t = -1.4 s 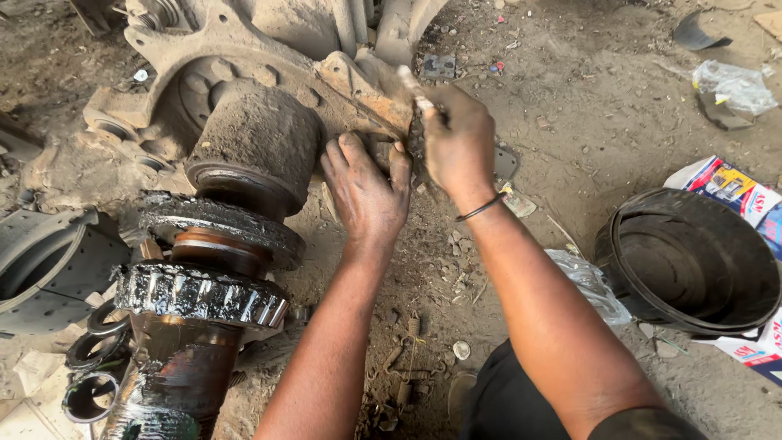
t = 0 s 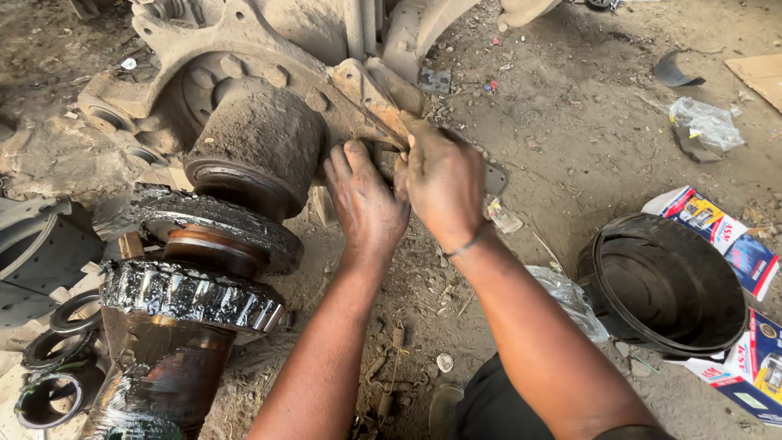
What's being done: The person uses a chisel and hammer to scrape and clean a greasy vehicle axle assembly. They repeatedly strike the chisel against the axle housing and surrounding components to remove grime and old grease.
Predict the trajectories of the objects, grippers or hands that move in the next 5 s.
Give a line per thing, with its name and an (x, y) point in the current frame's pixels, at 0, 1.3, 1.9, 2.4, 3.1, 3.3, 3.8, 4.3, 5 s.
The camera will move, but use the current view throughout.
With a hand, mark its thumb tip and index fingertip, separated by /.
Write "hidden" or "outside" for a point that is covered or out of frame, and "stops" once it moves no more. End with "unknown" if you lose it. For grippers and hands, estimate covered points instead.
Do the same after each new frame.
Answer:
flat metal chisel scraper: hidden (403, 83) (404, 88) (391, 86) (425, 105) (423, 115) (436, 107) (437, 145) (413, 145)
left hand: (398, 163)/(359, 147) (406, 162)/(367, 145) (409, 160)/(362, 139) (407, 165)/(366, 143) (414, 171)/(358, 137) (412, 170)/(364, 141) (407, 170)/(362, 143) (394, 163)/(354, 146) (384, 160)/(343, 151)
right hand: (421, 138)/(410, 114) (410, 127)/(407, 95) (406, 127)/(403, 92) (414, 122)/(407, 89) (431, 133)/(421, 111) (437, 135)/(422, 114) (446, 143)/(435, 121) (439, 161)/(443, 137) (408, 164)/(402, 175)

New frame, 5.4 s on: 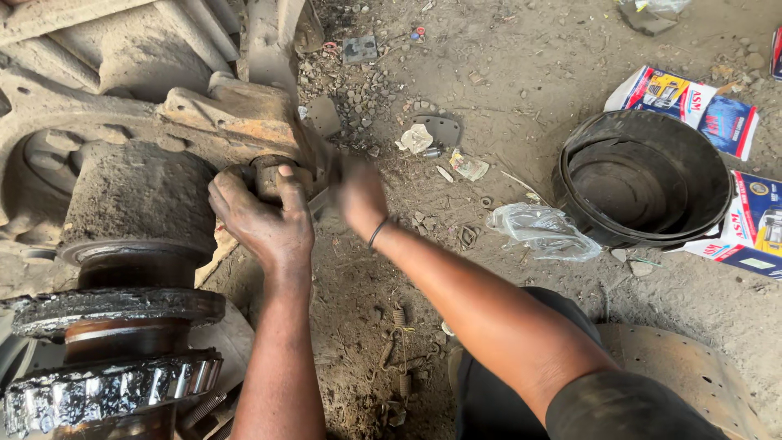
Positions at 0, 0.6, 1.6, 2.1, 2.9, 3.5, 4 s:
flat metal chisel scraper: (328, 164) hidden (315, 182) (325, 181) (339, 179) (327, 182) (318, 184)
left hand: (289, 166)/(247, 172) (287, 165)/(239, 172) (280, 166)/(244, 172) (287, 159)/(238, 166) (289, 165)/(244, 168) (281, 166)/(222, 169) (286, 169)/(243, 174)
right hand: (328, 162)/(327, 171) (323, 178)/(321, 167) (322, 198)/(320, 195) (319, 216)/(321, 215) (333, 188)/(331, 194) (316, 223)/(319, 227) (323, 200)/(319, 202)

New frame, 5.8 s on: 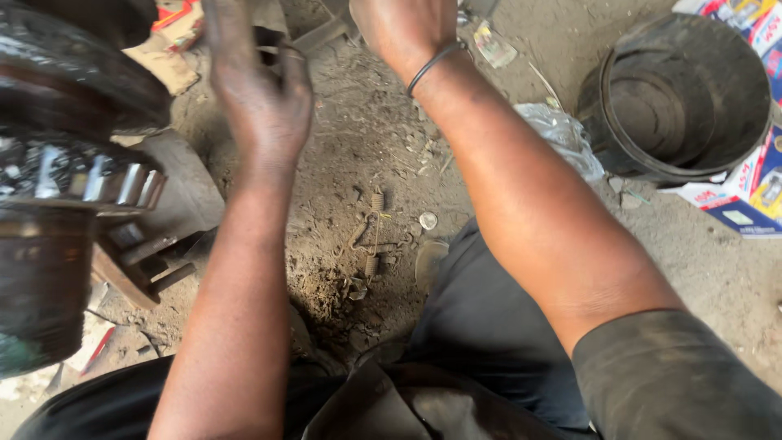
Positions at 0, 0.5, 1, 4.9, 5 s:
left hand: (272, 54)/outside (266, 63)/outside (332, 78)/(275, 25) (314, 80)/(309, 46) (306, 89)/(301, 48)

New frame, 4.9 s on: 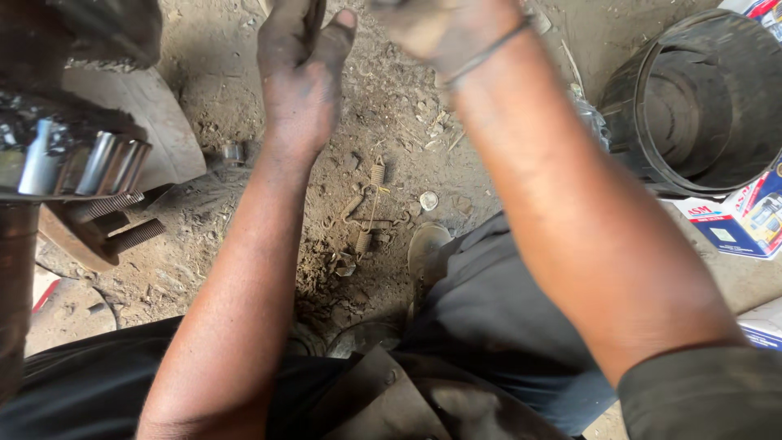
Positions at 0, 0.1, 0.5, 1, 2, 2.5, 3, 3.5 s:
left hand: (340, 25)/outside (326, 35)/outside (286, 61)/(281, 17) outside outside outside outside outside

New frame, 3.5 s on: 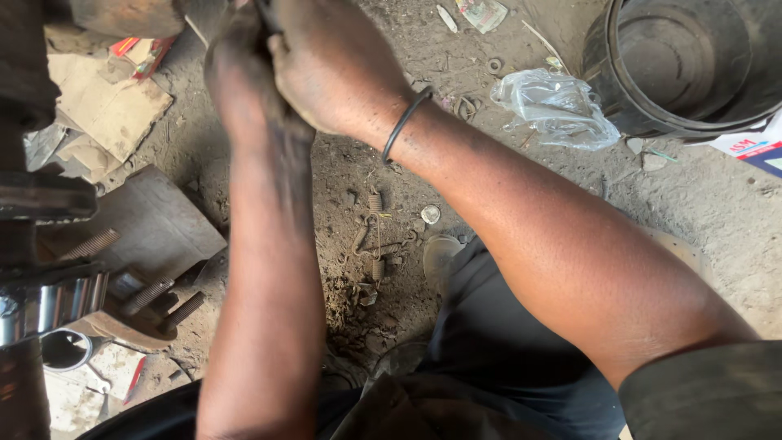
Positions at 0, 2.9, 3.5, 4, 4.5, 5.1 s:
flat metal chisel scraper: (264, 15) hidden (278, 34) hidden hidden hidden
right hand: (281, 36)/(280, 31) (272, 18)/(290, 41) (295, 40)/(284, 34) (244, 30)/(251, 44) (275, 17)/(252, 17) outside

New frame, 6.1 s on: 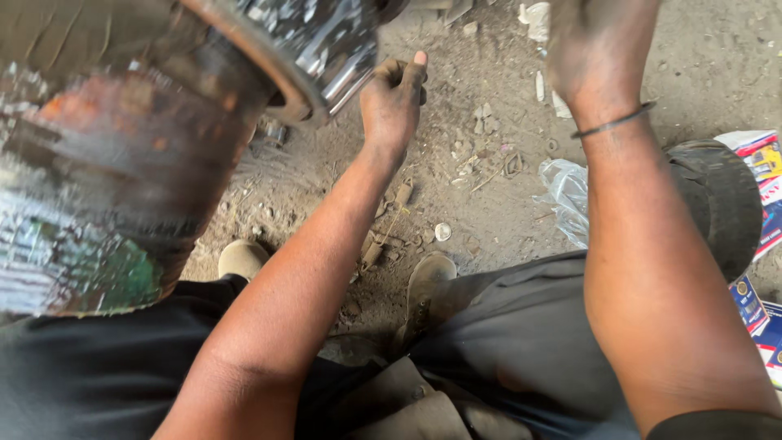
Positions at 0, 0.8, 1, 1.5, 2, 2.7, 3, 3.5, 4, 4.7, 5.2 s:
left hand: (422, 54)/(419, 88) (433, 72)/(430, 105) (433, 67)/(426, 100) (551, 20)/outside (538, 29)/outside (544, 47)/outside (555, 61)/outside (553, 70)/outside (495, 76)/outside outside outside
right hand: outside/(568, 6) outside outside outside outside outside outside outside (429, 8)/(425, 8) (512, 6)/(503, 5) outside

